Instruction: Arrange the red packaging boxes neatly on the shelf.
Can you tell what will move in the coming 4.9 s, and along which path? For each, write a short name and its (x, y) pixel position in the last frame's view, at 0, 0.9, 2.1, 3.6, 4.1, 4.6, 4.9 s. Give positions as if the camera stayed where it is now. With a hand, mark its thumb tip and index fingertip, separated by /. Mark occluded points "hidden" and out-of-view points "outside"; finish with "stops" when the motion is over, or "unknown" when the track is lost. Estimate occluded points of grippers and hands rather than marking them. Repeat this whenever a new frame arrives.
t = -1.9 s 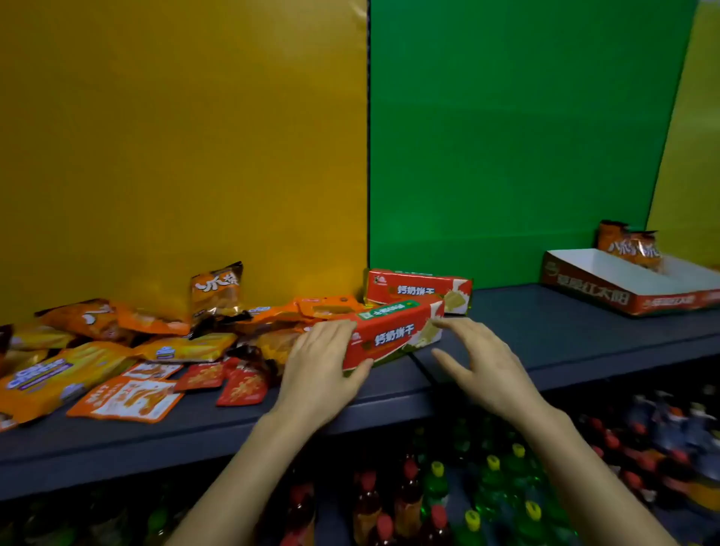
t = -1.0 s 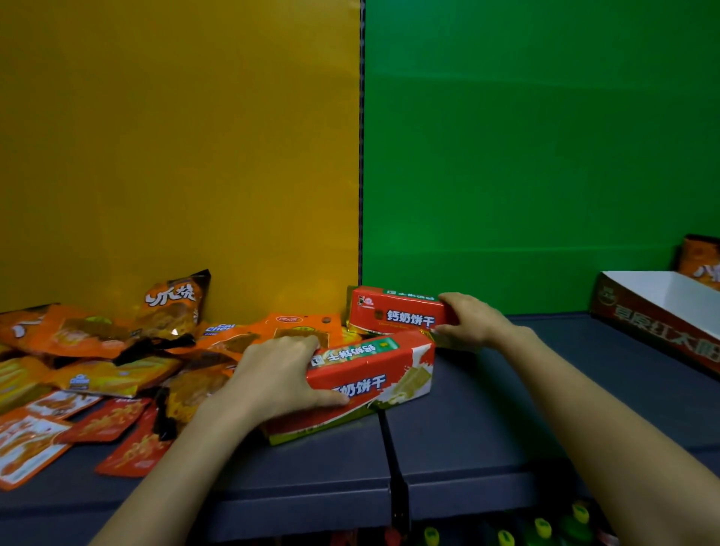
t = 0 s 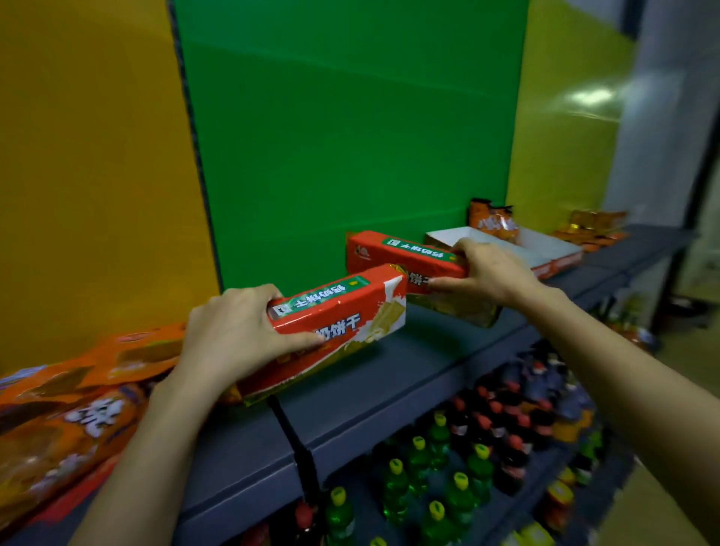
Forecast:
red biscuit box: (321, 332) (641, 310) (714, 240) (660, 217) (658, 209) (658, 209) (648, 210)
red biscuit box: (422, 276) outside outside (709, 196) (673, 223) (656, 223) (648, 224)
left hand: (331, 333)/(287, 302) (660, 309)/(603, 279) outside/(687, 224) (667, 216)/(643, 209) (652, 203)/(635, 208) (650, 209)/(627, 214) (645, 211)/(630, 217)
right hand: (425, 280)/(450, 254) outside outside outside/(711, 190) (687, 220)/(668, 213) (670, 201)/(656, 200) (659, 205)/(647, 212)

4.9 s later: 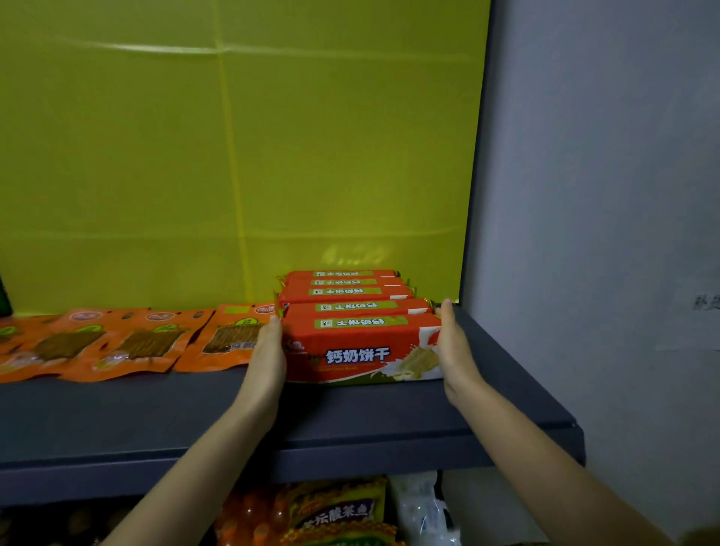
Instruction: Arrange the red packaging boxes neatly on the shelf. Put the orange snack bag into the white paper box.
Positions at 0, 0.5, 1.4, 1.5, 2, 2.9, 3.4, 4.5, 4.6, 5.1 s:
red biscuit box: (354, 308) (345, 328) stops
left hand: (274, 310)/(294, 316) (256, 301)/(259, 301) outside outside outside unknown
right hand: (443, 301)/(410, 313) (419, 294)/(429, 289) outside outside outside outside outside outside outside outside

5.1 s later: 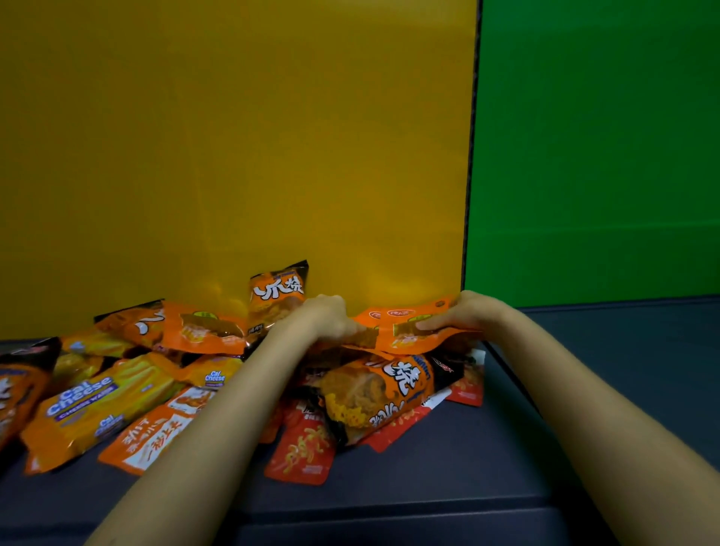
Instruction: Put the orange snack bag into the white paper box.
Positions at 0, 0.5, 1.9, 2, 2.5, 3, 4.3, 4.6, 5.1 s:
flat orange spicy strip pouch: (351, 337) (377, 333) outside outside outside outside outside outside outside
flat orange spicy strip pouch: (411, 328) (501, 294) outside outside outside outside outside outside outside
left hand: (367, 322)/(337, 315) (385, 333)/(342, 303) outside outside outside outside outside outside outside
right hand: (404, 333)/(434, 319) (509, 293)/(542, 283) outside outside outside outside outside outside outside

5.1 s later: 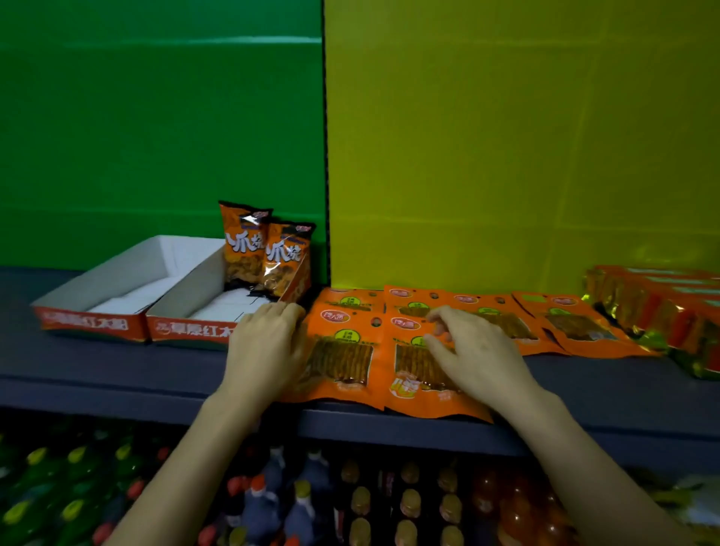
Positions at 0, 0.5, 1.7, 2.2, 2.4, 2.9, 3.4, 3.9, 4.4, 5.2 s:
left hand: (301, 328)/(295, 325) outside outside outside outside outside outside outside outside outside
right hand: (422, 326)/(424, 309) (96, 397)/(97, 363) outside outside outside outside outside outside outside outside

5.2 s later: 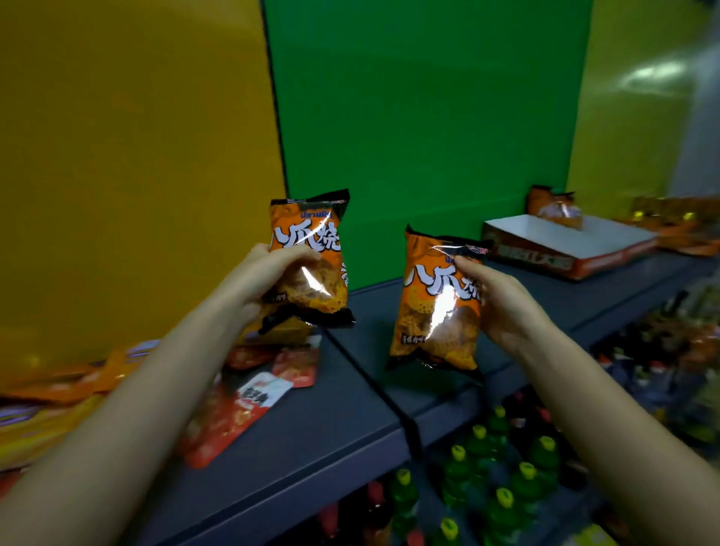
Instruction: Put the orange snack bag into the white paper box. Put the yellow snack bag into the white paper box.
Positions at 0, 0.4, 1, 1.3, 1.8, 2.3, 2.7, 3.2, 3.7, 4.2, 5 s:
orange and black snack bag: (309, 259) (507, 251) (623, 217) (617, 193) (584, 190) (564, 215) (558, 222) (558, 222) (560, 208) stops
orange and black snack bag: (440, 302) (668, 291) outside (711, 206) (677, 174) (623, 186) (588, 216) (588, 219) (587, 209) stops
left hand: (326, 254)/(305, 250) (541, 244)/(498, 238) (678, 212)/(616, 208) (663, 184)/(607, 185) (623, 185)/(579, 185) (589, 213)/(561, 205) (579, 220)/(555, 210) (573, 216)/(553, 208) (569, 212)/(554, 214) (550, 291)/(532, 302) (324, 403)/(291, 423)
right hand: (449, 264)/(439, 269) (669, 249)/(664, 255) outside outside/(712, 182) (682, 154)/(674, 152) (633, 168)/(619, 170) (601, 190)/(585, 190) (593, 200)/(596, 179) (593, 203)/(581, 199) (558, 271)/(539, 268) (337, 336)/(319, 329)

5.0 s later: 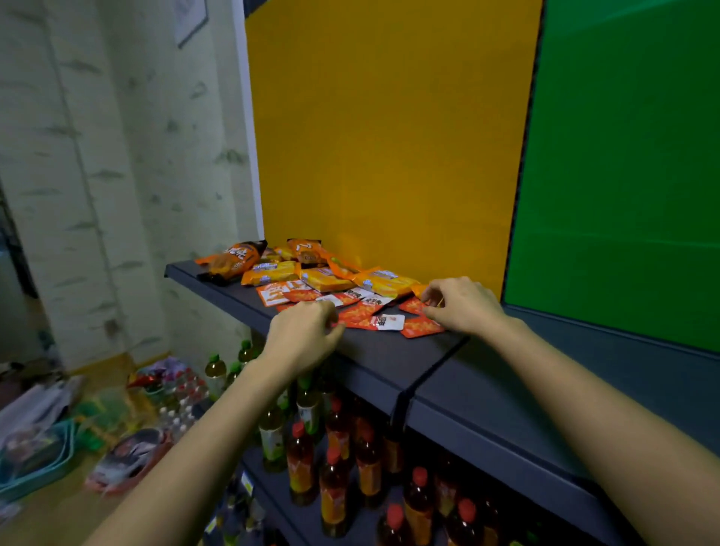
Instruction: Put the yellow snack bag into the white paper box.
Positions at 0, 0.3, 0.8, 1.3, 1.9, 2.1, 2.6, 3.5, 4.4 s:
yellow Cal Cheese wafer pack: (385, 281) (385, 281) (385, 281) (389, 282) (389, 279) (387, 276) (408, 251) outside outside
yellow Cal Cheese wafer pack: (425, 292) (425, 292) (425, 292) (440, 295) (448, 294) (448, 293) (504, 287) hidden hidden
left hand: (347, 314)/(334, 313) (357, 277)/(349, 275) (380, 270)/(370, 263) (390, 275)/(377, 257) (388, 273)/(382, 260) (385, 270)/(384, 269) (407, 244)/(402, 243) outside outside
right hand: (419, 304)/(419, 295) (424, 274)/(427, 267) (460, 277)/(485, 287) (432, 284)/(486, 302) (446, 289)/(501, 297) (448, 284)/(473, 298) (522, 282)/(541, 291) unknown

